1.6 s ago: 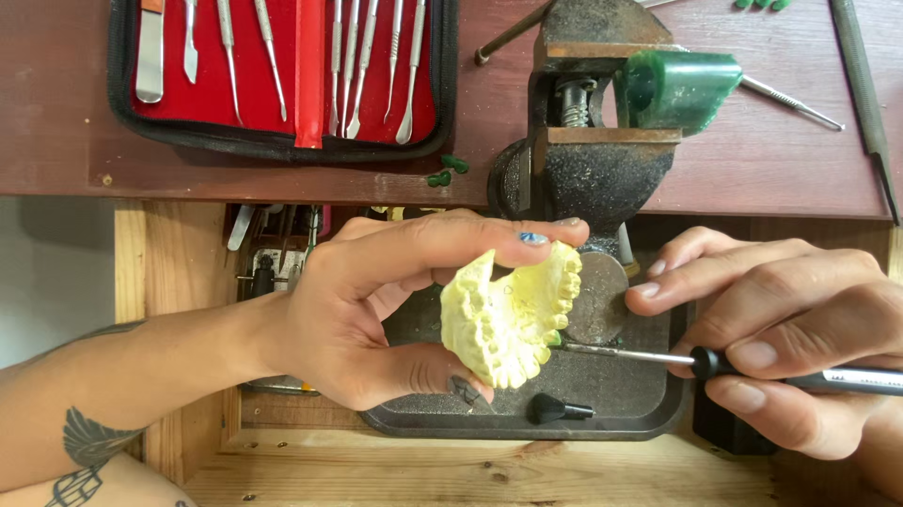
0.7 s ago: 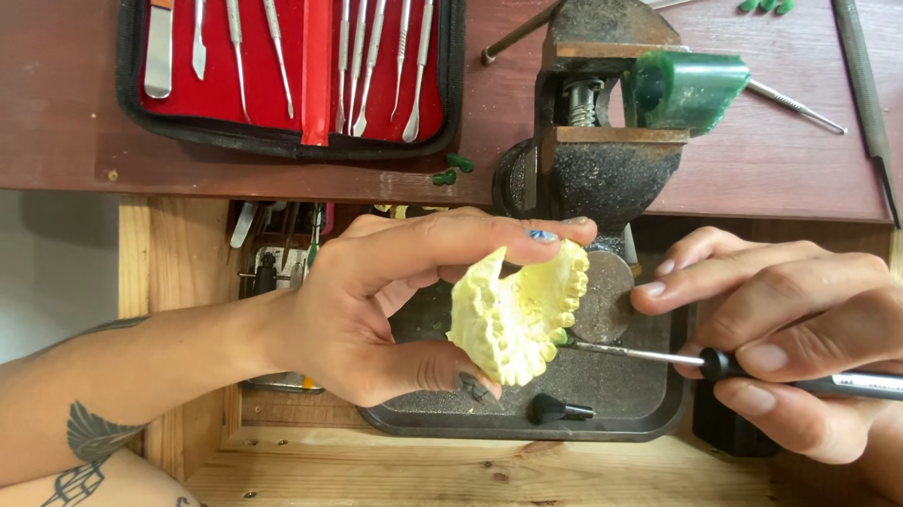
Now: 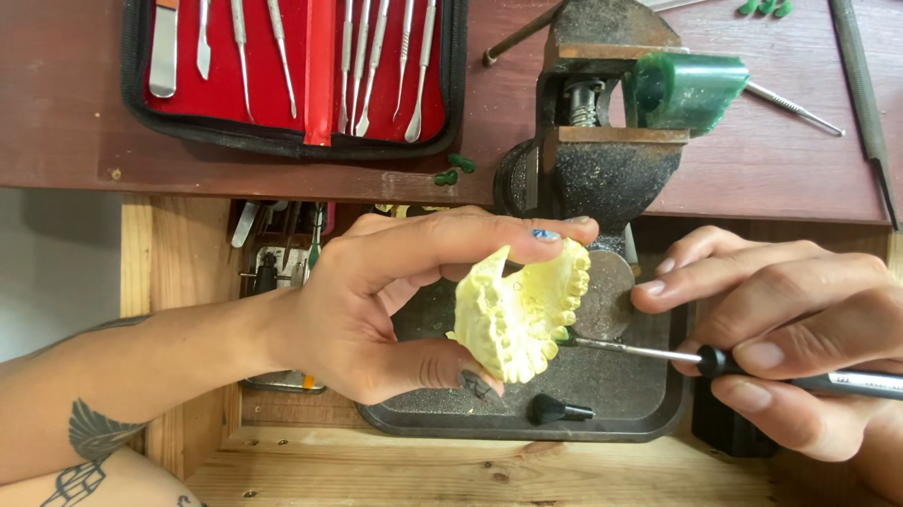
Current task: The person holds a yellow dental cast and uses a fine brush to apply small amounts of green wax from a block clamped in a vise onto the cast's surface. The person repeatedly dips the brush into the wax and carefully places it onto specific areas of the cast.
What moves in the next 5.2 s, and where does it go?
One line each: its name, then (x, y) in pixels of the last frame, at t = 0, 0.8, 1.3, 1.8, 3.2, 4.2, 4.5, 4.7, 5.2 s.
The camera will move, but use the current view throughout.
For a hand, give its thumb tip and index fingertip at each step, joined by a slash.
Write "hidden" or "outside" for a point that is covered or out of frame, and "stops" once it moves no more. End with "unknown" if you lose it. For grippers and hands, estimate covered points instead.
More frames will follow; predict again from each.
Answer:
yellow dental cast: (521, 314) (520, 314) (521, 315) (520, 315) (521, 315) (517, 321) (515, 323) (501, 305) (485, 299)
black-handled wax pen with metal tip: (736, 365) (733, 364) (734, 363) (735, 363) (737, 363) (831, 236) (839, 174) stops
left hand: (491, 387)/(544, 247) (492, 385)/(545, 250) (496, 388)/(545, 250) (497, 388)/(543, 252) (491, 384)/(545, 255) (480, 388)/(531, 279) (484, 384)/(523, 281) (466, 380)/(507, 263) (457, 387)/(494, 258)
right hand: (737, 388)/(756, 374) (737, 388)/(752, 378) (731, 385)/(754, 371) (740, 389)/(760, 377) (741, 391)/(762, 370) (848, 254)/(856, 234) (842, 179)/(854, 171) (837, 182)/(842, 167) (825, 182)/(840, 164)

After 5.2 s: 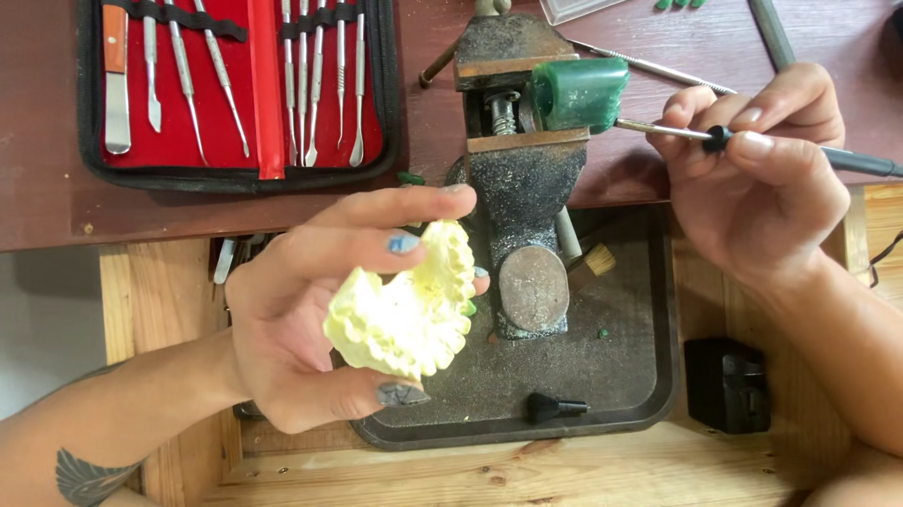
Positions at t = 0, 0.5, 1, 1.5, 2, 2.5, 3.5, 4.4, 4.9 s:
yellow dental cast: (405, 304) (402, 297) (414, 310) (429, 326) (445, 333) stops
black-handled wax pen with metal tip: (755, 145) (752, 145) (753, 144) (758, 147) (682, 320) (680, 330) (674, 324) (670, 319) (668, 320)
left hand: (388, 388)/(408, 265) (387, 383)/(362, 224) (407, 396)/(381, 233) (423, 420)/(421, 299) (406, 420)/(439, 315) (411, 408)/(444, 312) (400, 407)/(444, 311) stops
right hand: (742, 157)/(753, 139) (743, 158)/(751, 138) (742, 157)/(750, 137) (751, 158)/(760, 143) (687, 346)/(702, 317) (681, 353)/(702, 332) (675, 354)/(692, 323) (676, 343)/(689, 316) (674, 348)/(686, 317)

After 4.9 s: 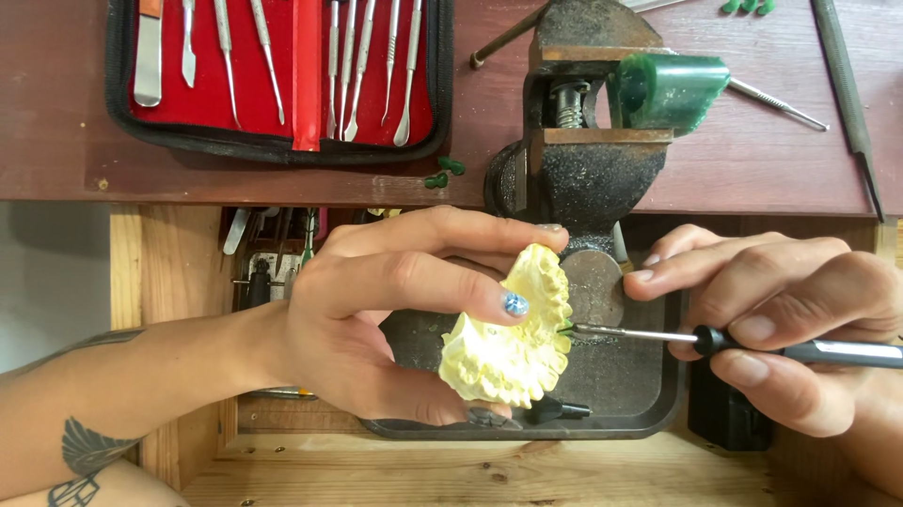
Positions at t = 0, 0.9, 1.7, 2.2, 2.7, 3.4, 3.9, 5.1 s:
yellow dental cast: (509, 334) (511, 333) (511, 334) (511, 334) (509, 333) (511, 333) (510, 336) (486, 327)
black-handled wax pen with metal tip: (734, 342) (736, 342) (738, 345) (737, 345) (737, 347) (740, 345) (807, 296) (836, 161)
left hand: (460, 420)/(508, 315) (465, 418)/(509, 315) (463, 420)/(511, 320) (463, 421)/(511, 318) (463, 421)/(511, 318) (465, 424)/(509, 318) (459, 429)/(509, 321) (461, 414)/(481, 263)
right hand: (734, 372)/(759, 342) (734, 367)/(763, 346) (740, 371)/(765, 350) (740, 373)/(770, 353) (740, 373)/(770, 353) (742, 371)/(772, 352) (830, 323)/(832, 293) (825, 167)/(833, 152)

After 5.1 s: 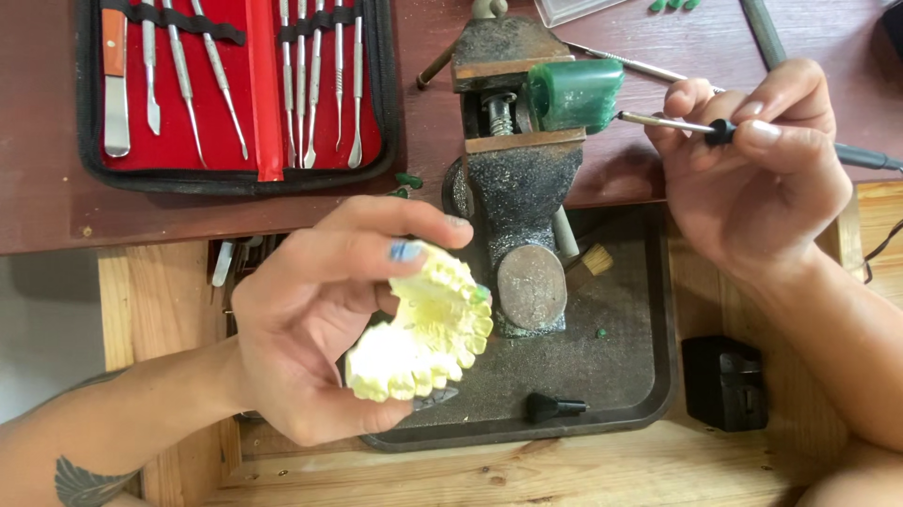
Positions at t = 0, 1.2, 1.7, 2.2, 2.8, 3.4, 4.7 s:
yellow dental cast: (420, 324) (415, 311) (437, 324) (443, 337) (462, 339) (469, 352) (473, 355)
black-handled wax pen with metal tip: (758, 139) (752, 137) (753, 136) (752, 135) (755, 136) (722, 255) (668, 315)
left hand: (407, 407)/(406, 265) (326, 308)/(401, 239) (388, 326)/(409, 224) (394, 350)/(421, 266) (423, 358)/(428, 282) (425, 364)/(437, 298) (440, 352)/(459, 271)
right hand: (749, 146)/(754, 131) (742, 144)/(747, 131) (745, 140)/(747, 132) (742, 140)/(747, 131) (742, 141)/(747, 134) (737, 279)/(734, 244) (674, 340)/(690, 307)

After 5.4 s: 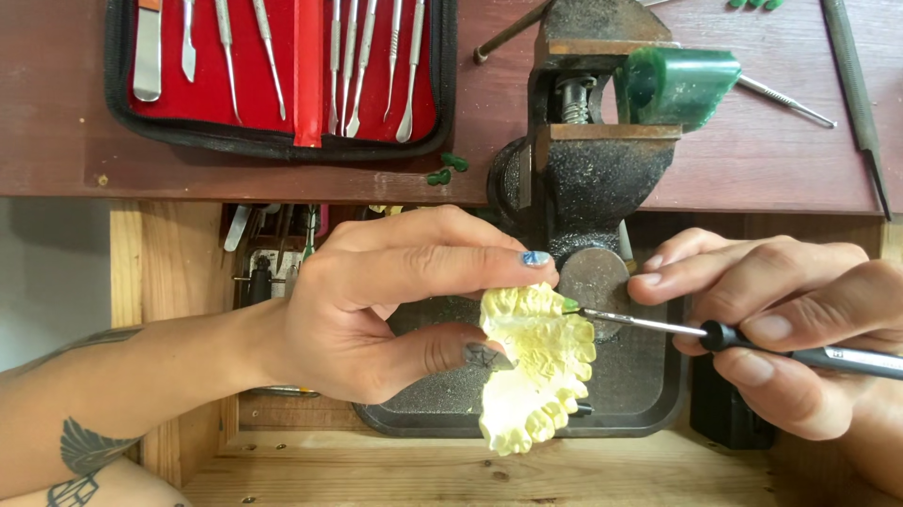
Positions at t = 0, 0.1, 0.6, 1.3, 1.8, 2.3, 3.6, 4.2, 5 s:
black-handled wax pen with metal tip: (739, 339) (740, 340) (742, 340) (744, 338) (744, 339) (848, 186) (831, 165) stops
left hand: (497, 350)/(533, 271) (496, 351)/(531, 271) (500, 354)/(529, 273) (500, 359)/(528, 278) (499, 359)/(528, 280) (499, 366)/(527, 293) (499, 371)/(521, 297) stops
right hand: (741, 362)/(775, 341) (738, 360)/(775, 345) (740, 365)/(775, 341) (742, 365)/(778, 341) (742, 365)/(783, 341) (851, 194)/(846, 189) (817, 178)/(832, 164) stops

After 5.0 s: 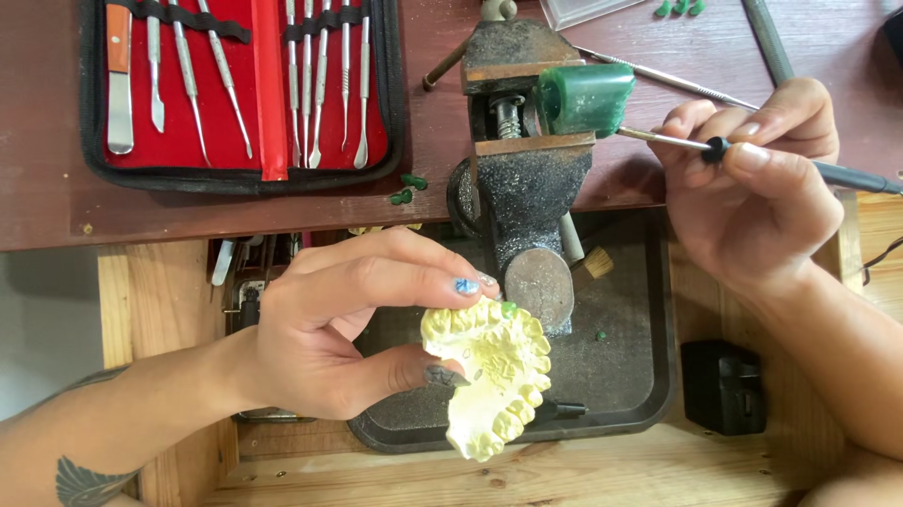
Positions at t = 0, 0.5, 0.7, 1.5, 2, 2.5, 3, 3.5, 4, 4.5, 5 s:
black-handled wax pen with metal tip: (752, 158) (755, 159) (759, 229) (679, 318) stops
right hand: (741, 170)/(752, 151) (742, 170)/(756, 151) (762, 250)/(774, 217) (681, 343)/(704, 319) (680, 337)/(704, 317) (679, 343)/(705, 315) (684, 341)/(705, 315) stops

